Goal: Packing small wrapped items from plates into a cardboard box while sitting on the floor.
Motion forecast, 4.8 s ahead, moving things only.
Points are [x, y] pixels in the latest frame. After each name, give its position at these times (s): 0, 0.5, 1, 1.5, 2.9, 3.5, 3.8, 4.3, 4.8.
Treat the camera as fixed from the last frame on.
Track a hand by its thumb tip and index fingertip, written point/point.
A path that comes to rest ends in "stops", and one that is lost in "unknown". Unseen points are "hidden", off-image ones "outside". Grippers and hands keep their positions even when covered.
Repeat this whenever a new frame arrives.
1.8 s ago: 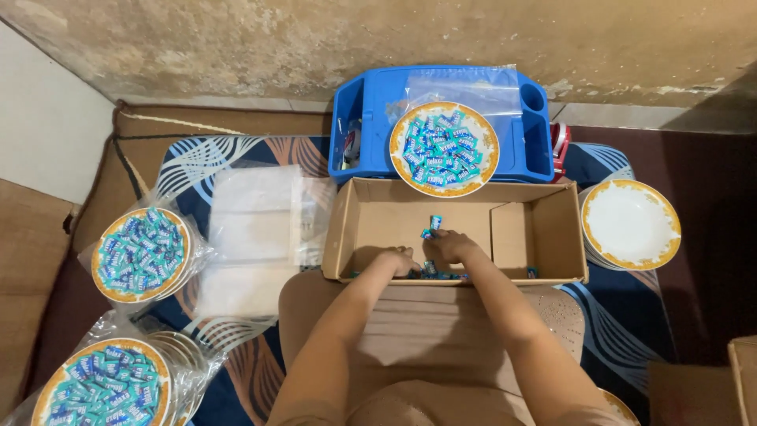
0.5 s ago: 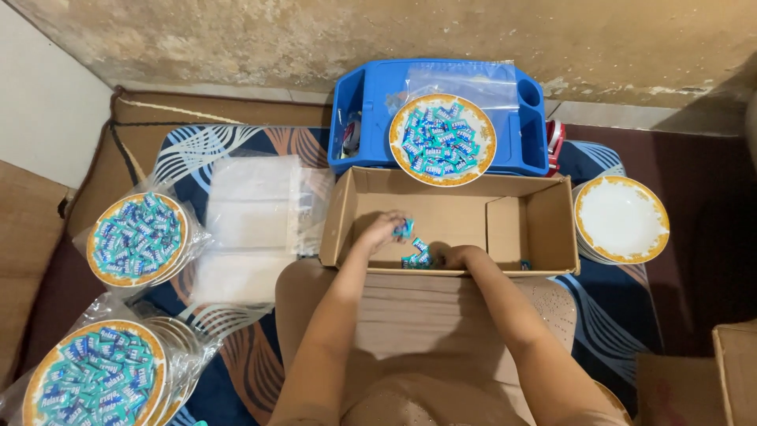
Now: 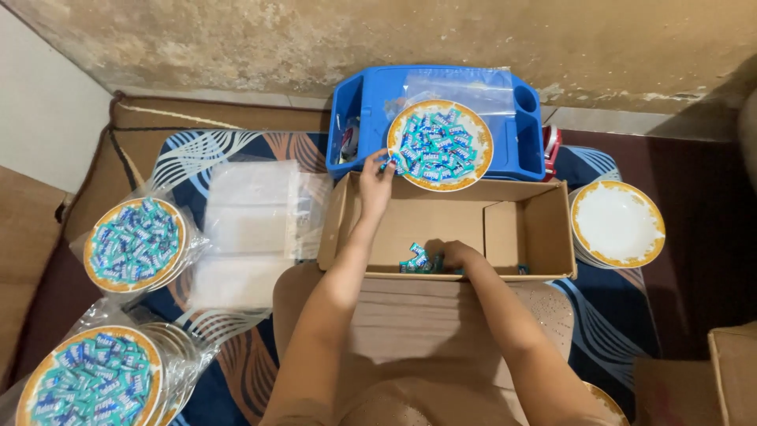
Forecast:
handful of teal wrapped candies: [390, 163] [409, 141] hidden hidden hidden hidden hidden hidden hidden
handful of teal wrapped candies: [439, 262] [454, 228] [463, 163] hidden hidden hidden hidden hidden hidden
handful of teal wrapped candies: [415, 259] [415, 259] [415, 259] [415, 259] [420, 274] [407, 229] [410, 209] [422, 186] [428, 187]
handful of teal wrapped candies: hidden [465, 264] [465, 264] [465, 264] hidden [449, 251] [459, 223] [464, 177] [458, 176]
left hand: [394, 164]/[386, 150] [407, 145]/[413, 138] [417, 170]/[425, 158] [425, 157]/[439, 140] [412, 282]/[414, 278] [404, 221]/[405, 215] [403, 206]/[405, 197] [416, 178]/[417, 170] [423, 181]/[421, 172]
right hand: [442, 272]/[441, 262] [451, 233]/[449, 227] [471, 179]/[462, 155] [453, 166]/[450, 148] [453, 287]/[456, 277] [451, 239]/[445, 241] [462, 226]/[461, 210] [466, 177]/[466, 170] [468, 181]/[466, 175]

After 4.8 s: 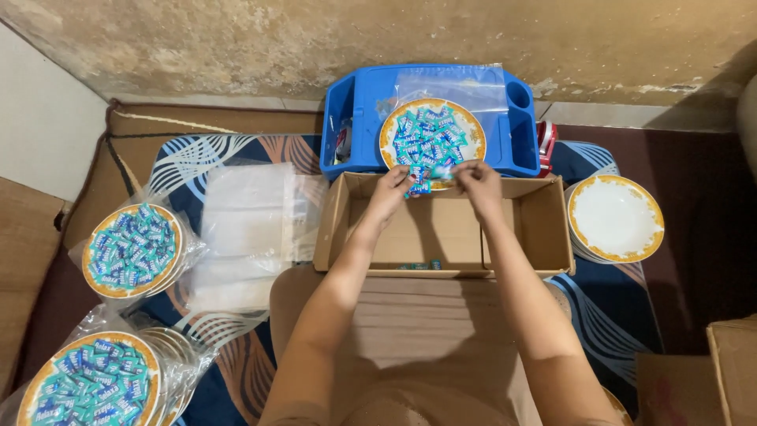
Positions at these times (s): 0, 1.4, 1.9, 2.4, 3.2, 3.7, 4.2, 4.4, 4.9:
handful of teal wrapped candies: [418, 182] [409, 151] hidden hidden hidden hidden hidden hidden hidden
handful of teal wrapped candies: [446, 170] [471, 151] hidden hidden hidden hidden hidden hidden hidden
handful of teal wrapped candies: hidden hidden [413, 266] [413, 266] [415, 270] [415, 272] [410, 279] [405, 258] [391, 192]
left hand: [413, 177]/[411, 168] [412, 153]/[409, 143] [420, 161]/[422, 152] [422, 233]/[429, 225] [418, 282]/[421, 276] [406, 284]/[410, 273] [393, 282]/[393, 277] [387, 276]/[387, 275] [386, 189]/[386, 183]
right hand: [456, 175]/[454, 169] [470, 157]/[468, 147] [487, 168]/[490, 167] [455, 249]/[457, 242] [437, 280]/[438, 278] [426, 266]/[420, 244] [432, 287]/[418, 277] [429, 284]/[421, 282] [427, 275]/[428, 272]

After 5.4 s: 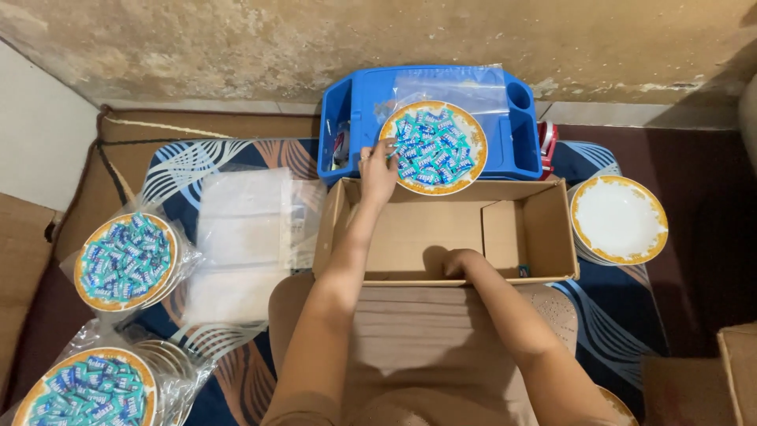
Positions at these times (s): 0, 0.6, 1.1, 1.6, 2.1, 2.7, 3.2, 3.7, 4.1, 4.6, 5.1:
orange-rimmed plate of candies: [433, 147] [433, 147] [433, 147] [433, 147] [433, 147] [433, 147] [433, 147] [433, 147] [433, 147] [440, 148] [448, 156]
handful of teal wrapped candies: hidden [463, 204] [460, 151] hidden hidden hidden hidden hidden hidden hidden hidden
left hand: [398, 157]/[397, 142] [386, 168]/[382, 156] [382, 178]/[380, 160] [389, 218]/[385, 203] [383, 273]/[388, 241] [408, 280]/[403, 279] [405, 247]/[409, 236] [349, 235]/[354, 213] [383, 190]/[379, 167] [405, 117]/[402, 108] [395, 137]/[395, 127]
right hand: [448, 284]/[450, 274] [466, 204]/[459, 193] [467, 152]/[460, 139] [495, 185]/[493, 184] [478, 280]/[486, 266] [462, 288]/[467, 284] [464, 245]/[456, 236] [546, 233]/[561, 220] [488, 187]/[500, 175] [467, 171]/[476, 164] [477, 177]/[486, 169]

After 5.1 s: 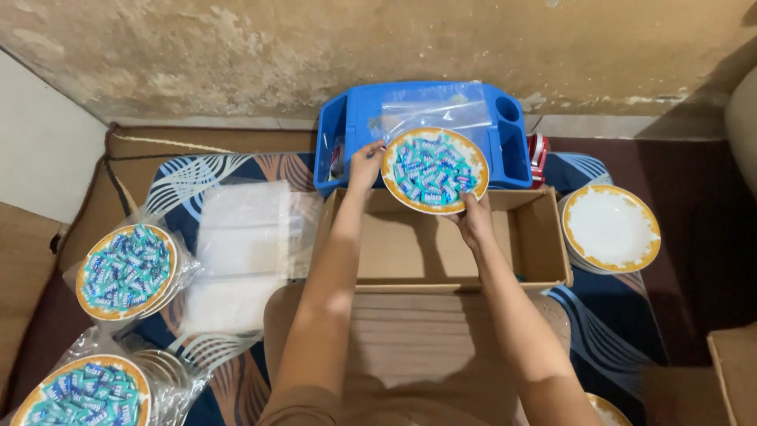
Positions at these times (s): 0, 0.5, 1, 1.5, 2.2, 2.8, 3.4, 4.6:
orange-rimmed plate of candies: [434, 170] [446, 169] [436, 167] [444, 156] [430, 147] [430, 147] [424, 163] [324, 213]
clear plastic bag: [434, 112] [426, 122] [422, 126] [428, 200] [426, 197] [425, 184] [423, 169] [323, 212]
left hand: [383, 152]/[384, 143] [405, 198]/[385, 176] [397, 202]/[383, 177] [395, 258]/[405, 239] [374, 258]/[380, 245] [379, 180]/[376, 179] [372, 192]/[369, 191] [318, 250]/[305, 234]
right hand: [463, 190]/[472, 182] [447, 200]/[488, 197] [456, 202]/[473, 193] [451, 196]/[484, 183] [456, 287]/[446, 278] [469, 187]/[472, 189] [473, 201]/[477, 196] [363, 226]/[370, 208]

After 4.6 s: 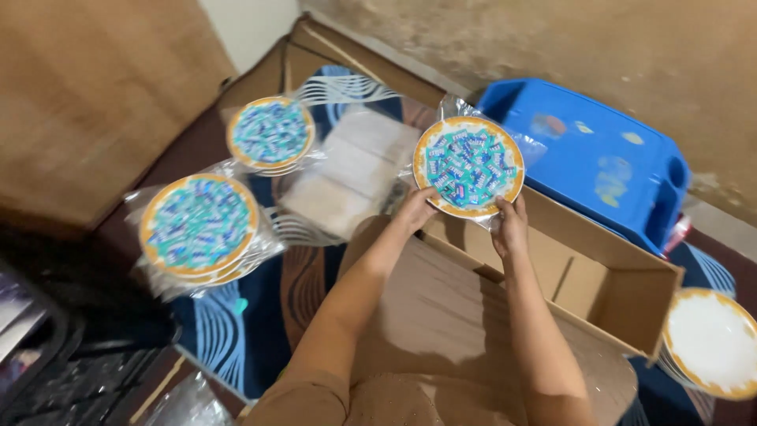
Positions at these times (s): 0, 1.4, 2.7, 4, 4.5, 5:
orange-rimmed plate of candies: [468, 167] [278, 121] [265, 129] stops
clear plastic bag: [471, 164] [279, 120] [265, 128] stops
long open cardboard box: [550, 267] [550, 267] [541, 244] [586, 216] [596, 181] [570, 152]
left hand: [440, 196]/[434, 178] [234, 124]/[207, 120] [442, 213]/[440, 182] [413, 162]/[426, 131] [450, 140]/[443, 109] [433, 131]/[401, 104]
right hand: [500, 195]/[511, 184] [299, 134]/[311, 110] [614, 277]/[645, 272] outside [749, 287]/[754, 278] [695, 233]/[711, 245]

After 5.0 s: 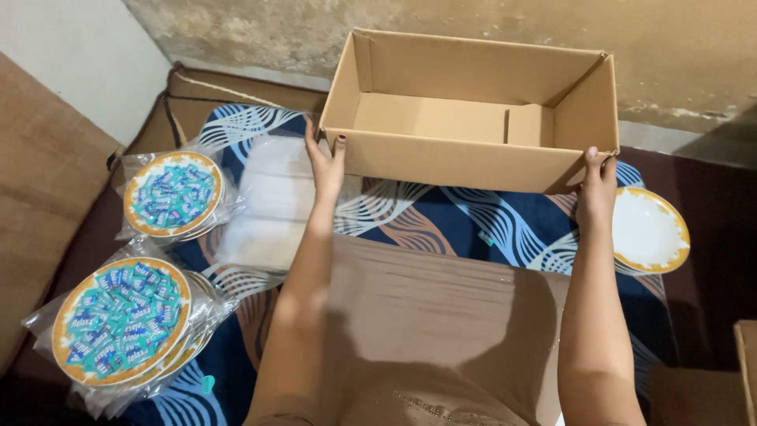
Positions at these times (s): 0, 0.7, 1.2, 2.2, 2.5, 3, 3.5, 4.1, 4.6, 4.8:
long open cardboard box: [470, 110] [342, 72] [273, 80] [240, 83] [234, 78] [228, 78] [244, 79] stops
left hand: [345, 132]/[306, 116] [319, 102]/[282, 104] [272, 92]/[231, 106] [256, 97]/[235, 88] [241, 89]/[227, 82] [263, 110]/[252, 92] [274, 109]/[261, 97] [404, 132]/[395, 111] [568, 182]/[566, 150] [639, 208]/[642, 176]
right hand: [592, 145]/[608, 151] [427, 97]/[444, 98] [349, 85]/[362, 73] [285, 93]/[304, 87] [277, 80]/[292, 75] [288, 97]/[298, 76] [311, 108]/[314, 82] [460, 147]/[465, 129] [643, 218]/[665, 194] [734, 278]/outside

